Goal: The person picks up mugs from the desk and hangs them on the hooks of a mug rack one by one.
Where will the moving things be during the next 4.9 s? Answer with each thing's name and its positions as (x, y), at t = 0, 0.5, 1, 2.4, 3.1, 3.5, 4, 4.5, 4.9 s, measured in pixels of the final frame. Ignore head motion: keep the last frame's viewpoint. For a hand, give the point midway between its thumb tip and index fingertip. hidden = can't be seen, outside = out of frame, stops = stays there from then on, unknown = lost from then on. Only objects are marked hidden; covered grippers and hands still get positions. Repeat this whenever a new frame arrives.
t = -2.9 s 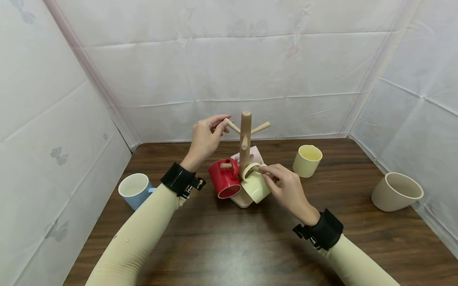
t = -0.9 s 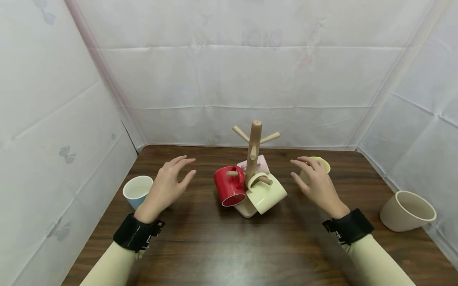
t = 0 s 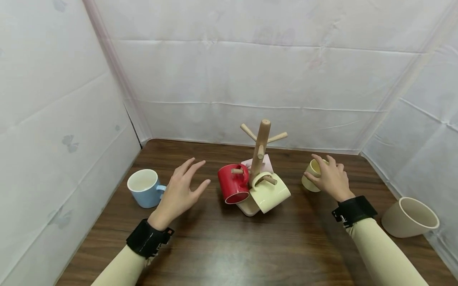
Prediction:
pale yellow mug: (313, 176) (313, 176) (313, 176) (317, 167) (314, 175) (303, 183) (287, 193) (272, 201) (269, 196)
left hand: (200, 173) (201, 173) (201, 175) (211, 175) (226, 179) (236, 182) (248, 185) (247, 187) (243, 185)
right hand: (305, 165) (305, 165) (304, 165) (312, 161) (313, 174) (303, 187) (289, 200) (275, 210) (274, 205)

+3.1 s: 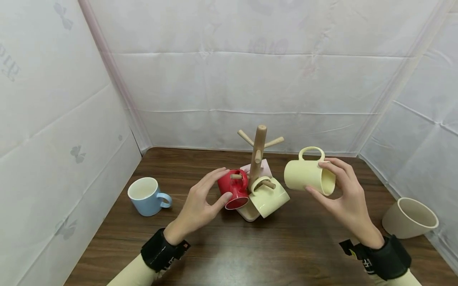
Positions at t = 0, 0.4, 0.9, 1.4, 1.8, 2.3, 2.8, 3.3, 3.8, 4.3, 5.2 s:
pale yellow mug: (308, 176) (297, 184) (282, 193) (268, 202) (265, 198) (264, 197) (262, 192) (261, 188) (260, 184) (259, 181) (260, 179)
left hand: (225, 183) (235, 186) (246, 189) (246, 190) (242, 189) (241, 188) (241, 185) (239, 180) (238, 178) (238, 175) (239, 173)
right hand: (310, 176) (300, 189) (285, 201) (273, 212) (272, 207) (271, 205) (270, 201) (268, 195) (265, 191) (264, 188) (265, 185)

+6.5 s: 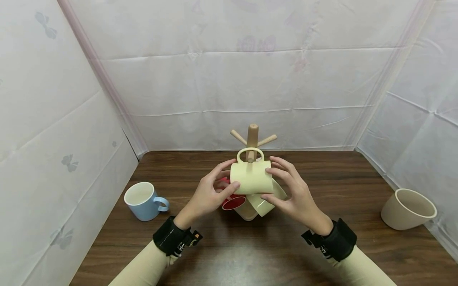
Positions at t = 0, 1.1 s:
left hand: (232, 172) (227, 159)
right hand: (260, 184) (275, 147)

